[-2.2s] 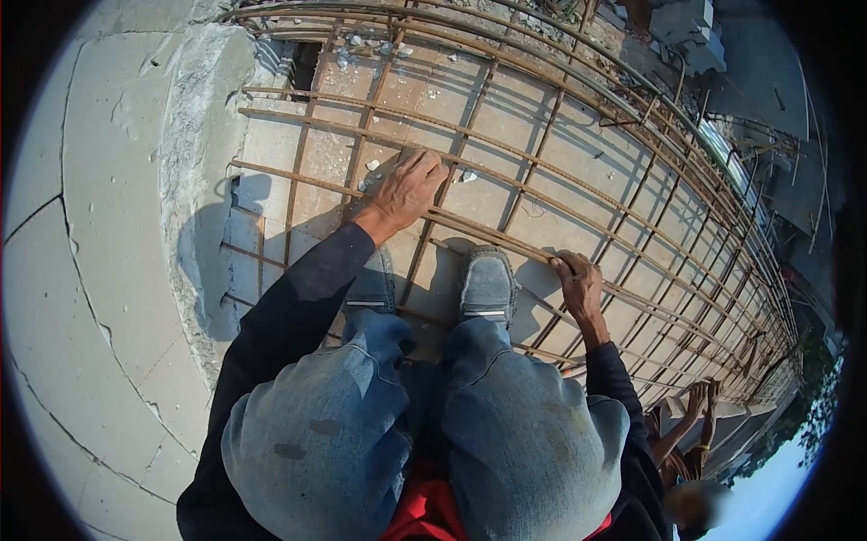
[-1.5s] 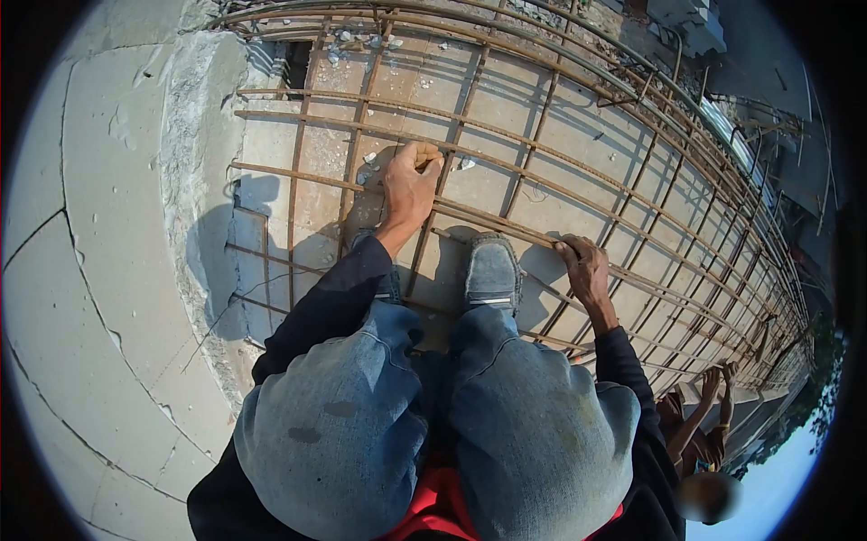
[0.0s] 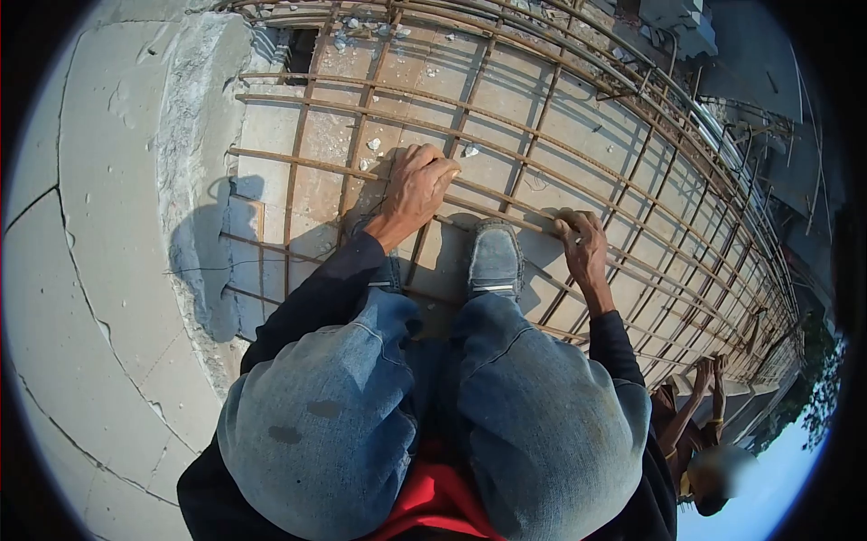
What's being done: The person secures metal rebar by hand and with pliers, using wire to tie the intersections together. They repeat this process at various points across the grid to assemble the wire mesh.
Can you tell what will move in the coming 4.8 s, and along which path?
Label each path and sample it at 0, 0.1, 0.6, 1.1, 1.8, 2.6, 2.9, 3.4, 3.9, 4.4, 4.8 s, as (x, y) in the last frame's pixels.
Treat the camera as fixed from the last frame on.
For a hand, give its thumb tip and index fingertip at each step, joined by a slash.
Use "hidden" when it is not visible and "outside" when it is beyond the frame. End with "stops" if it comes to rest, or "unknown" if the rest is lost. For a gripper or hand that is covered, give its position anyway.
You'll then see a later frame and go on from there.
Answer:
thin tie wire: (257, 264) (256, 263) (269, 259) (281, 262) (298, 286) (439, 182) (439, 184) (442, 186) (442, 188) (438, 189) (443, 177)
left hand: (453, 173)/(455, 168) (453, 173)/(455, 167) (442, 169)/(445, 159) (400, 208)/(393, 189) (429, 211)/(423, 210) (424, 201)/(416, 195) (427, 205)/(422, 184) (417, 201)/(422, 186) (427, 204)/(422, 188) (420, 193)/(421, 187) (436, 172)/(430, 161)
right hand: (556, 221)/(562, 212) (528, 206)/(533, 188) (453, 178)/(457, 169) (451, 177)/(457, 170) (450, 181)/(459, 178) (449, 192)/(452, 183) (451, 192)/(453, 182) (447, 196)/(448, 186) (448, 182)/(457, 178) (437, 202)/(440, 192) (436, 214)/(434, 197)

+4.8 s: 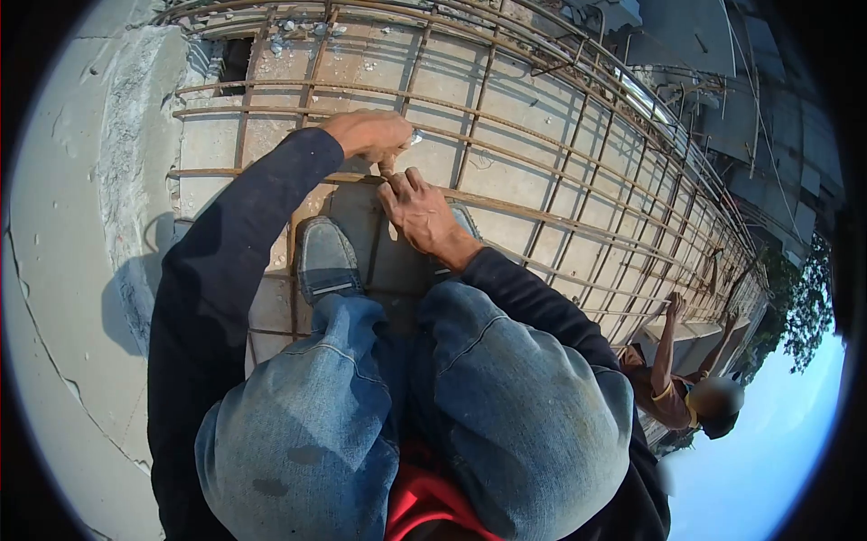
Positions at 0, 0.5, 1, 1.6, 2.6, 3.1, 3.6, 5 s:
long-handled metal pliers with orange bands: hidden hidden hidden (536, 325) (653, 196) (431, 192) (419, 204) (435, 242)
thin tie wire: (389, 169) (391, 173) (392, 177) (453, 206) (453, 206) (426, 224) (417, 212) hidden
left hand: (383, 163)/(376, 153) (528, 116)/(577, 102) (379, 171)/(372, 166) (387, 180)/(386, 171) (374, 185)/(384, 176) (374, 186)/(385, 176) (376, 187)/(386, 174) (439, 240)/(451, 235)
right hand: (389, 205)/(384, 189) (363, 189)/(367, 190) (404, 169)/(411, 178) (524, 341)/(542, 347) (649, 255)/(656, 214) (477, 219)/(444, 184) (445, 241)/(436, 203) (427, 280)/(451, 266)

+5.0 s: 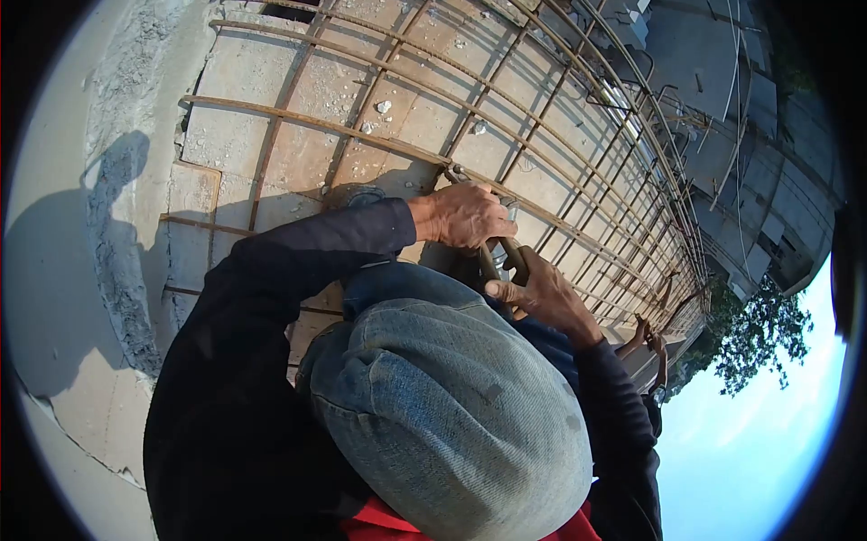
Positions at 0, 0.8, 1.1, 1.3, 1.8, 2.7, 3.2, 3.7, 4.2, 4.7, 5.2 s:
long-handled metal pliers with orange bands: (490, 237) (497, 223) (483, 226) (477, 227) (507, 230) (505, 219) (519, 228) (510, 226) (507, 217) (428, 182) (555, 156)
thin tie wire: hidden hidden hidden hidden hidden hidden hidden hidden hidden (573, 142) (646, 184)
left hand: (495, 236)/(505, 233) (502, 225)/(516, 218) (495, 241)/(507, 233) (495, 241)/(497, 234) (486, 234)/(492, 229) (514, 234)/(523, 216) (518, 237)/(522, 224) (498, 240)/(492, 217) (480, 239)/(465, 202) (410, 189)/(421, 157) (547, 149)/(605, 149)
right hand: (503, 278)/(511, 264) (511, 263)/(515, 243) (485, 276)/(478, 279) (488, 266)/(474, 269) (524, 262)/(533, 250) (517, 271)/(527, 270) (511, 264)/(540, 225) (559, 205)/(528, 235) (572, 224)/(556, 194) (624, 189)/(615, 192) (657, 208)/(661, 146)

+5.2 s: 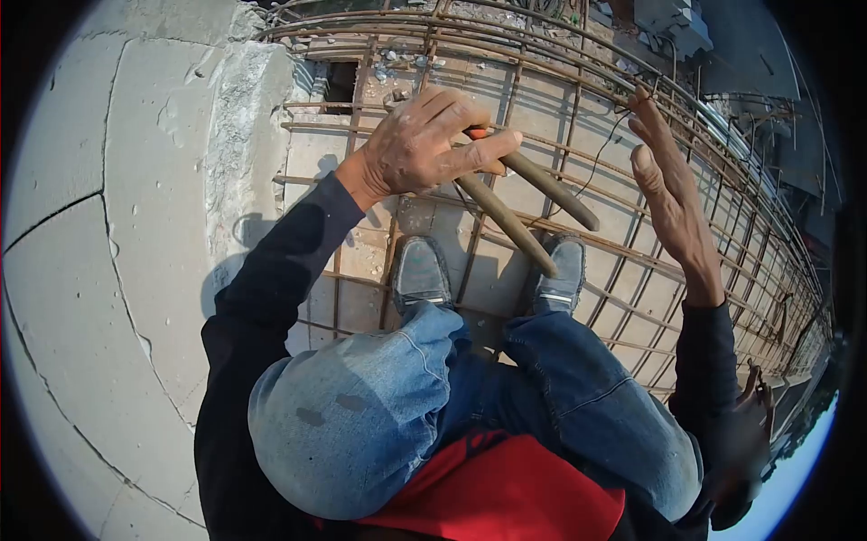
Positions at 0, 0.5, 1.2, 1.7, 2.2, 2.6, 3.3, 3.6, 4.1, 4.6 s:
long-handled metal pliers with orange bands: (490, 169) (514, 212) (652, 235) (592, 259) stops
thin tie wire: (596, 160) (475, 250) (509, 197) (346, 240) (217, 211) (193, 155) (372, 214) (377, 206) (380, 208) (339, 318)
left hand: (487, 165)/(517, 143) (528, 212)/(550, 197) (396, 139)/(407, 169) (219, 143)/(245, 141) (144, 203)/(154, 153) (174, 202)/(196, 183) (358, 230)/(357, 220) (362, 222)/(364, 215) (381, 209)/(383, 207) (381, 209)/(386, 207)
right hand: (616, 181)/(629, 115) (574, 244)/(595, 176) (660, 287)/(654, 272) (679, 276)/(683, 264) (163, 135)/(168, 127) (231, 103)/(226, 95) (385, 202)/(382, 195) (421, 184)/(417, 176) stops

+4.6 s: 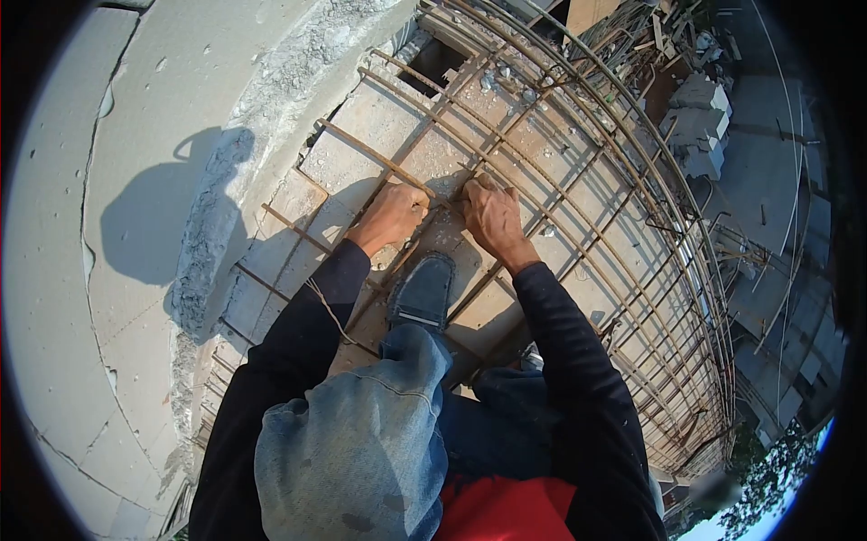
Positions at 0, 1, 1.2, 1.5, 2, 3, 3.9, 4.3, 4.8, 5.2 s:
thin tie wire: (325, 304) (328, 281) (324, 277) (318, 286) (324, 278) (308, 319) (522, 201) (493, 210) (453, 213) (432, 220)
left hand: (419, 210)/(421, 210) (421, 210)/(423, 207) (424, 214)/(422, 216) (427, 213)/(422, 217) (427, 211)/(422, 216) (429, 213)/(422, 210) (509, 198)/(510, 194) (552, 235)/(551, 228) (428, 193)/(417, 198) (443, 224)/(436, 221)
right hand: (467, 202)/(468, 196) (466, 207)/(470, 197) (466, 205)/(471, 196) (466, 206)/(469, 196) (470, 206)/(465, 188) (456, 213)/(461, 201) (439, 235)/(442, 218) (439, 197)/(448, 199) (629, 294)/(643, 303) (590, 363)/(603, 362)

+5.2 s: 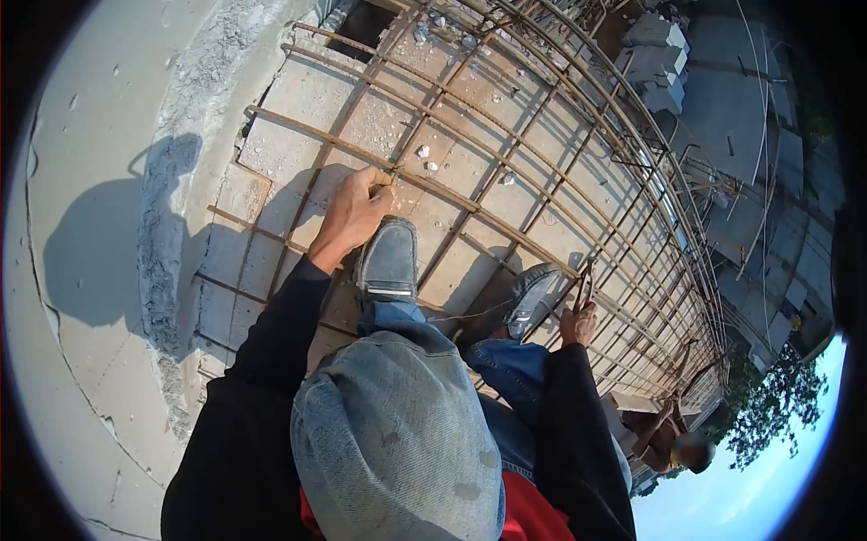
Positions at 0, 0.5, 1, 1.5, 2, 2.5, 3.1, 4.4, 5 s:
long-handled metal pliers with orange bands: (584, 289) (534, 245) (293, 196) (282, 200) (298, 207) (326, 218) (329, 182) (324, 163) (379, 164)
thin tie wire: (382, 187) (355, 247) (367, 235) (380, 231) (382, 233) (395, 224) (449, 243) hidden hidden
left hand: (392, 189)/(386, 187) (379, 195)/(389, 194) (366, 193)/(367, 200) (374, 196)/(373, 206) (377, 197)/(372, 208) (391, 202)/(376, 177) (462, 157)/(458, 137) (456, 182)/(455, 148) (460, 183)/(473, 149)
right hand: (572, 308)/(586, 304) (580, 291)/(562, 246) (455, 169)/(438, 151) (441, 176)/(431, 153) (453, 177)/(439, 158) (468, 176)/(462, 153) (457, 149)/(440, 126) (457, 128)/(467, 113) (468, 126)/(498, 132)

